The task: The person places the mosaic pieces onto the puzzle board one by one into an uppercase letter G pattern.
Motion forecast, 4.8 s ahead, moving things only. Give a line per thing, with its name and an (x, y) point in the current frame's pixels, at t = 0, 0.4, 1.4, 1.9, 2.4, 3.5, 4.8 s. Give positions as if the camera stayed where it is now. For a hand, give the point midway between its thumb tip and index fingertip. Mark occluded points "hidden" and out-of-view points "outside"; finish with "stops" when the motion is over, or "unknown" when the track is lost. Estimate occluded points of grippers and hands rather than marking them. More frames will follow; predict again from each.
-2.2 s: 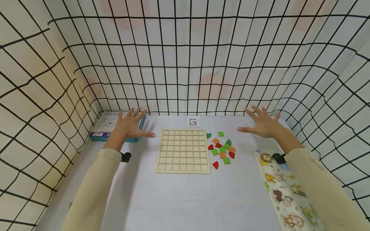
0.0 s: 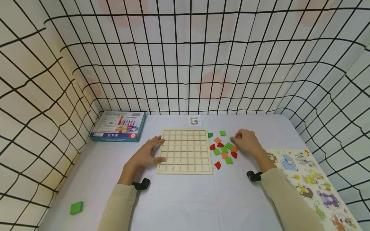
dark green quarter-circle tile: (232, 139) (233, 139) (213, 134) (189, 136) (174, 137) stops
right hand: (236, 139) (237, 141) (216, 135) (193, 137) (179, 138) (181, 136) (226, 134)

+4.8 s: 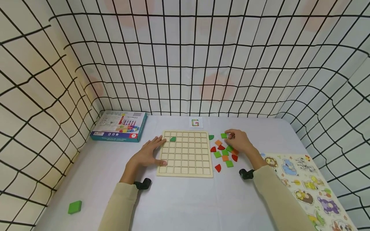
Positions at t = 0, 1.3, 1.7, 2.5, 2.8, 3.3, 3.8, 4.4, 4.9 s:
light green square tile: (224, 135) (214, 135) (201, 136) (181, 138) stops
right hand: (227, 136) (217, 136) (204, 136) (184, 138) (182, 138) (182, 139) (186, 137) (208, 138) (220, 141)

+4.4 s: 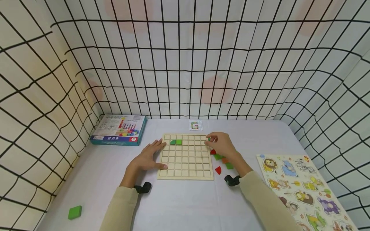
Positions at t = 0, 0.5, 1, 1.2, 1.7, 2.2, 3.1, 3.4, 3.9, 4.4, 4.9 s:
orange square tile: (218, 145) (218, 145) (218, 145) (219, 144) (218, 143) (213, 140) (191, 140) (187, 140) (185, 141) stops
right hand: (207, 140) (219, 143) (221, 146) (221, 146) (221, 143) (215, 141) (193, 140) (189, 140) (188, 142) (191, 140) (201, 139)

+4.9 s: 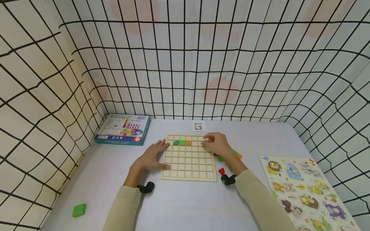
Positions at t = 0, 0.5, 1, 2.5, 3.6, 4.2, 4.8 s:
dark green quarter-circle tile: (214, 140) (214, 139) (214, 141) (219, 142) (202, 140) (198, 141) (198, 141)
right hand: (205, 140) (214, 140) (219, 140) (220, 142) (203, 141) (199, 142) (198, 142)

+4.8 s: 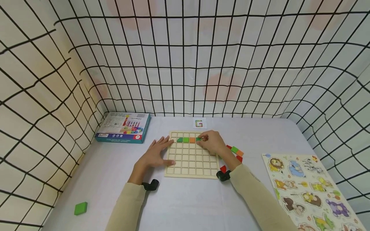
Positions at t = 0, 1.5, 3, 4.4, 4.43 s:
light green square tile: (235, 150) hidden (236, 149) (208, 142) (207, 142)
right hand: (199, 140) (226, 141) (240, 149) (211, 143) (210, 143)

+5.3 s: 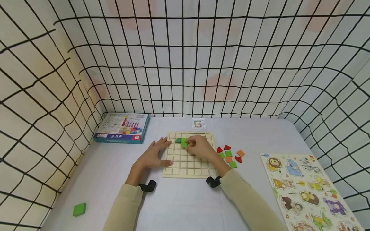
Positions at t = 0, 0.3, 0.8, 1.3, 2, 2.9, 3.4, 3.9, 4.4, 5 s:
right hand: (187, 145) (184, 145) (181, 145) (182, 144) (207, 144) (230, 149) (232, 155) (232, 158) (232, 159) (230, 156)

